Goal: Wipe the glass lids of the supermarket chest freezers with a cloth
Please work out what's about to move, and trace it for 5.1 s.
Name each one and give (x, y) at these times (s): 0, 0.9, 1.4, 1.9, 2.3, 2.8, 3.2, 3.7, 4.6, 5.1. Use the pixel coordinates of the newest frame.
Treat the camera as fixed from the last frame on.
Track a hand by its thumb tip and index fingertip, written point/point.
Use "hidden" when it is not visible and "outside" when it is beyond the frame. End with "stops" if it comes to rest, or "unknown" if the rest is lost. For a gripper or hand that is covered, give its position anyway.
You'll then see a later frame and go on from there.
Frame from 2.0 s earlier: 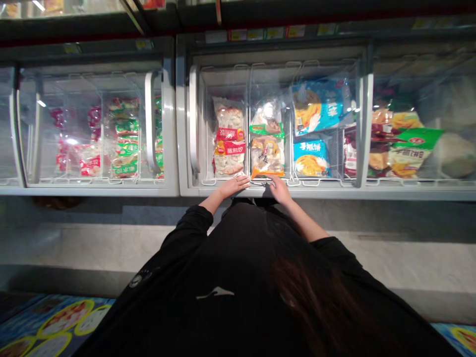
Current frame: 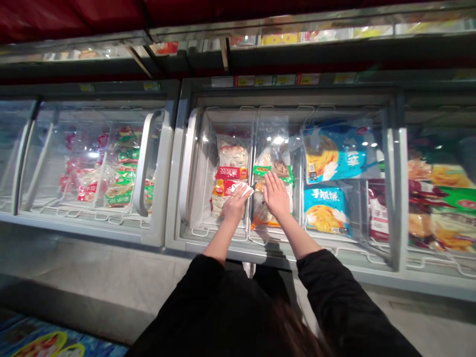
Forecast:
white cloth: (242, 190) (248, 172) (252, 158) (261, 161) (268, 128) (282, 128) (287, 148) (292, 149) (303, 148) (303, 145)
left hand: (243, 198)/(252, 191) (249, 178)/(260, 169) (254, 164)/(262, 155) (261, 169)/(272, 161) (270, 137)/(280, 128) (287, 137)/(296, 129) (287, 158)/(299, 153) (293, 160)/(306, 154) (282, 172)/(288, 158) (278, 171)/(285, 156)
right hand: (268, 189)/(267, 174) (269, 187)/(267, 170) (270, 186)/(269, 169) (273, 187)/(275, 170) (287, 183)/(299, 167) (303, 181)/(309, 165) (304, 181)/(310, 165) (304, 182)/(309, 167) (303, 158)/(301, 144) (305, 157)/(298, 146)

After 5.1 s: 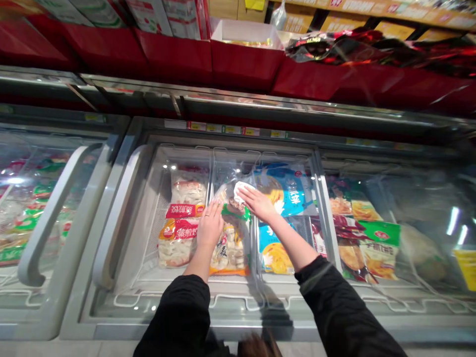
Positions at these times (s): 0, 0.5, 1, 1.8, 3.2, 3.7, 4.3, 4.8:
white cloth: (243, 191) (261, 193) (266, 188) (294, 185) (263, 250) (256, 296) (233, 320) (218, 329)
right hand: (246, 202)/(239, 192) (262, 201)/(258, 191) (264, 197)/(260, 186) (293, 191)/(292, 180) (263, 263)/(258, 248) (259, 313)/(246, 298) (240, 337)/(224, 321) (224, 349)/(213, 327)

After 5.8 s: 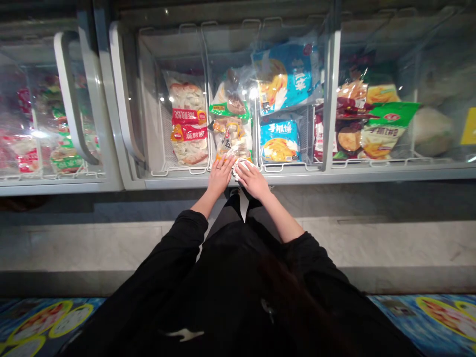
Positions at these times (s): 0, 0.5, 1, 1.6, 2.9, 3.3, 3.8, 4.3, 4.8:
white cloth: (241, 169) (264, 163) (296, 160) (327, 157) (334, 148) (343, 146) (343, 146) (346, 121) (350, 97)
left hand: (231, 171)/(235, 158) (250, 180)/(259, 165) (282, 173)/(289, 159) (314, 167)/(317, 150) (329, 162)/(338, 149) (341, 156)/(348, 147) (342, 154)/(348, 148) (346, 127)/(347, 117) (350, 111)/(360, 97)
right hand: (243, 178)/(237, 167) (263, 173)/(262, 159) (296, 168)/(292, 154) (324, 169)/(319, 155) (358, 145)/(344, 138) (367, 139)/(352, 136) (372, 133)/(354, 131) (374, 113)/(356, 111) (381, 89)/(365, 87)

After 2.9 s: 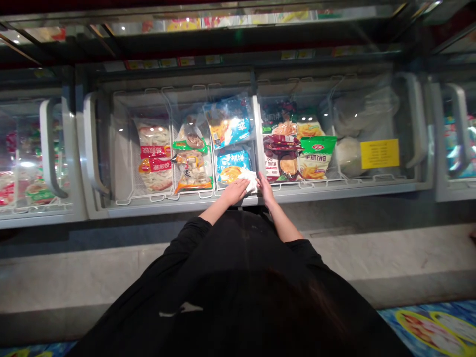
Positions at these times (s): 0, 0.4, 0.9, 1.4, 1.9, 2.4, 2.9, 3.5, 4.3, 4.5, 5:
white cloth: (248, 181) (258, 179) (259, 179) (257, 161) (256, 145) (257, 128) (255, 113) (254, 105) (247, 99) (249, 95) (213, 92)
left hand: (245, 192)/(252, 182) (257, 186)/(263, 179) (258, 185)/(263, 179) (256, 165)/(259, 158) (257, 154)/(264, 144) (258, 135)/(260, 128) (258, 120)/(259, 114) (257, 113)/(258, 112) (254, 104)/(255, 91) (256, 96)/(256, 85) (224, 96)/(221, 85)
right hand: (263, 179)/(258, 173) (270, 174)/(265, 171) (271, 170)/(265, 167) (268, 157)/(263, 154) (269, 142)/(265, 138) (268, 132)/(265, 126) (264, 129)/(266, 120) (260, 126)/(262, 113) (258, 129)/(258, 114) (255, 126)/(256, 112) (248, 115)/(246, 102)

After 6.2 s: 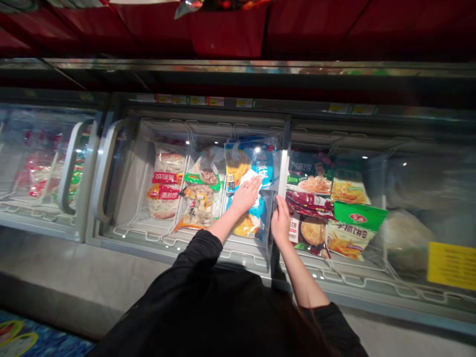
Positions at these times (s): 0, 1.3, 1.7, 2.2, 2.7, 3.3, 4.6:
white cloth: (251, 181) (251, 195) (252, 190) (255, 193) (249, 198) (237, 208) (209, 217)
left hand: (257, 193)/(262, 180) (256, 206)/(264, 195) (261, 203)/(267, 190) (259, 204)/(267, 193) (251, 211)/(260, 202) (242, 226)/(249, 213) (214, 233)/(223, 221)
right hand: (278, 211)/(277, 196) (271, 212)/(269, 196) (272, 213)/(270, 197) (272, 213)/(270, 197) (270, 212)/(270, 197) (261, 242)/(264, 227) (236, 246)/(237, 229)

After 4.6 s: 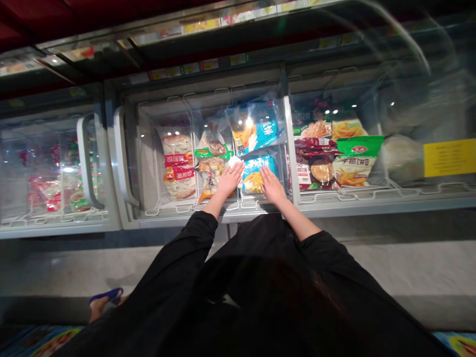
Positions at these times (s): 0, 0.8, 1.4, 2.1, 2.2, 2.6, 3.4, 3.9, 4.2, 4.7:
white cloth: (235, 166) (243, 157) (242, 133) (213, 130) (229, 144) (202, 135) (217, 184) (212, 195) (219, 217) (293, 211)
left hand: (243, 178)/(248, 166) (248, 169)/(254, 159) (245, 141)/(251, 130) (227, 138)/(227, 125) (235, 151)/(238, 140) (214, 145)/(213, 132) (221, 196)/(227, 187) (217, 206)/(220, 194) (225, 226)/(230, 215) (296, 226)/(303, 221)
right hand: (264, 184)/(261, 170) (262, 177)/(258, 162) (261, 173)/(257, 159) (254, 165)/(251, 152) (253, 165)/(251, 151) (252, 166)/(250, 152) (253, 186)/(250, 172) (259, 208)/(256, 195) (267, 217)/(261, 204) (310, 232)/(301, 217)

